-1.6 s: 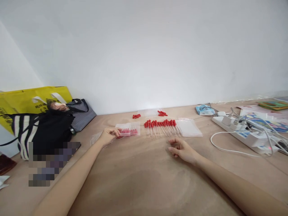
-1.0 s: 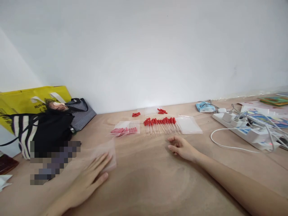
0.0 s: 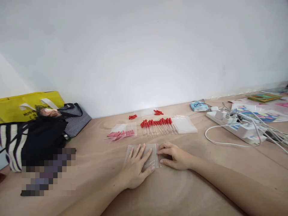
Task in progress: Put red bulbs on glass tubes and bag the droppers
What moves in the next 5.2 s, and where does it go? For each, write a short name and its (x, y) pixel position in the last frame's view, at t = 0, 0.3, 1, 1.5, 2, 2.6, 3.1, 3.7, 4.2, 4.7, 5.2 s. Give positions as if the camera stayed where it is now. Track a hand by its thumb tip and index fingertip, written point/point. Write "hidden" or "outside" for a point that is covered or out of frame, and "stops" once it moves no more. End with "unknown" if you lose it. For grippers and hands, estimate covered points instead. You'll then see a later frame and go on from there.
clear zip bag: (143, 156) (143, 156) (142, 155) (149, 157) (152, 156) (152, 156) (152, 156) (152, 158) (153, 155) stops
glass dropper with red bulb: hidden hidden hidden hidden hidden (165, 125) (169, 137) (155, 153) (153, 157) stops
right hand: (162, 164)/(155, 156) (164, 160)/(157, 156) (166, 181)/(154, 168) (166, 167)/(160, 162) (165, 123)/(165, 123) (163, 121)/(164, 119) (171, 132)/(173, 128) (163, 149)/(164, 147) (161, 156)/(160, 154) (168, 140)/(167, 141) (166, 120)/(167, 120)

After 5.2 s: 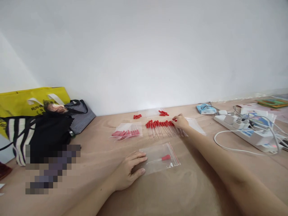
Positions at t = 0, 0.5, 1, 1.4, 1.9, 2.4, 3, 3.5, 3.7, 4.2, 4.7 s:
glass dropper with red bulb: (177, 125) (180, 137) (161, 153) (159, 157) stops
glass dropper with red bulb: hidden hidden hidden hidden (179, 126) (182, 136) (169, 146) (161, 151) (158, 153) (159, 156) (159, 156)
right hand: (172, 121)/(172, 121) (184, 123)/(184, 126) (170, 143)/(173, 144) (169, 144)/(168, 147) (175, 121)/(176, 122) (188, 124)/(187, 125) (176, 136)/(178, 138) (169, 147)/(166, 148) (169, 150)/(164, 145) (174, 130)/(173, 130) (167, 124)/(167, 122)

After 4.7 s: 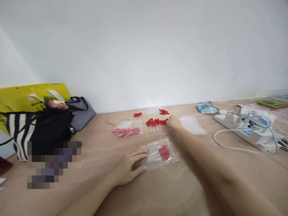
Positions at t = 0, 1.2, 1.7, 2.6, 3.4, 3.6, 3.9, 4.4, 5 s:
glass dropper with red bulb: (170, 126) (178, 137) (163, 145) (158, 150) stops
glass dropper with red bulb: hidden hidden hidden hidden (165, 122) (179, 130) (176, 136) (175, 136) (183, 135)
right hand: (167, 122)/(168, 120) (179, 134)/(181, 132) (169, 139)/(173, 139) (171, 129)/(171, 130) (168, 114)/(168, 114) (183, 119)/(184, 118) (183, 129)/(184, 129) (181, 131)/(182, 131) (189, 127)/(191, 128)

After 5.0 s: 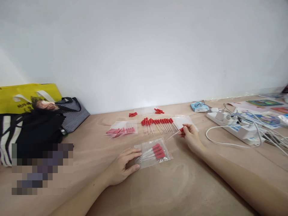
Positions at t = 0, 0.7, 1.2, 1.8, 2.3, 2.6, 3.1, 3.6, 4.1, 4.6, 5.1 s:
clear zip bag: (153, 152) (153, 153) (152, 152) (151, 152) (148, 152) (146, 155) (109, 175) (96, 128) (93, 123) (108, 134) (106, 136)
glass dropper with red bulb: (176, 133) (170, 137) (156, 145) (151, 146) hidden hidden hidden hidden hidden hidden hidden
left hand: (139, 166)/(143, 155) (138, 166)/(143, 155) (139, 166)/(143, 153) (139, 165)/(143, 153) (144, 151)/(145, 146) (158, 147)/(155, 138) (124, 152)/(123, 146) (97, 122)/(96, 120) (87, 119)/(85, 118) (103, 145)/(103, 143) (137, 155)/(141, 154)
right hand: (182, 126)/(184, 126) (175, 131)/(176, 131) (163, 139)/(165, 140) (160, 147)/(157, 144) (162, 151)/(161, 145) (162, 153)/(161, 146) (163, 151)/(162, 147) (163, 152)/(162, 148) (163, 151)/(162, 148) (165, 149)/(164, 147) (182, 123)/(186, 123)

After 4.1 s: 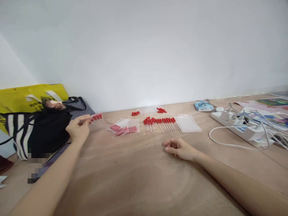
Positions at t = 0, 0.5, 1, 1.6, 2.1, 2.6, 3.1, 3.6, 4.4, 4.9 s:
clear zip bag: (97, 121) (111, 132) (109, 134) stops
clear zip bag: hidden hidden (184, 122) (184, 118) (142, 164) (139, 155) (143, 156) (149, 155) stops
left hand: (92, 117)/(90, 116) (107, 142)/(106, 140) (139, 153)/(143, 152) (142, 152)/(145, 150) (146, 157)/(144, 144) (146, 164)/(148, 148) (147, 167)/(149, 147) (143, 163)/(147, 149) stops
right hand: (164, 150)/(164, 147) (166, 148)/(165, 146) (184, 122)/(188, 123) (186, 117)/(188, 116) (156, 147)/(156, 145) (155, 158)/(154, 153) (162, 185)/(147, 166) (159, 145)/(160, 147) (154, 124)/(152, 121) (155, 124)/(154, 123)

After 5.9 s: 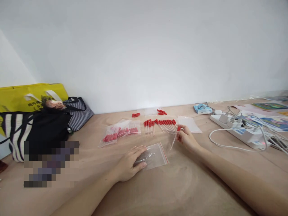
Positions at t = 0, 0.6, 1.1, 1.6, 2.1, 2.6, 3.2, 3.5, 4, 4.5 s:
glass dropper with red bulb: (176, 136) (161, 147) (154, 156) stops
glass dropper with red bulb: hidden hidden hidden (162, 127) (162, 120) (174, 136) (155, 152) stops
glass dropper with red bulb: hidden hidden hidden hidden hidden hidden hidden (176, 126) (176, 125) (177, 134)
left hand: (145, 164)/(149, 149) (143, 166)/(147, 149) (145, 168)/(147, 150) (145, 166)/(149, 153) (141, 167)/(149, 153) (143, 165)/(141, 161) (144, 166)/(147, 153) stops
right hand: (177, 132)/(177, 127) (166, 145)/(168, 143) (163, 152)/(160, 156) (162, 127)/(163, 126) (163, 124)/(164, 118) (173, 133)/(176, 131) (162, 147)/(162, 151) (171, 133)/(169, 133) (174, 125)/(175, 124) (175, 129)/(179, 127)

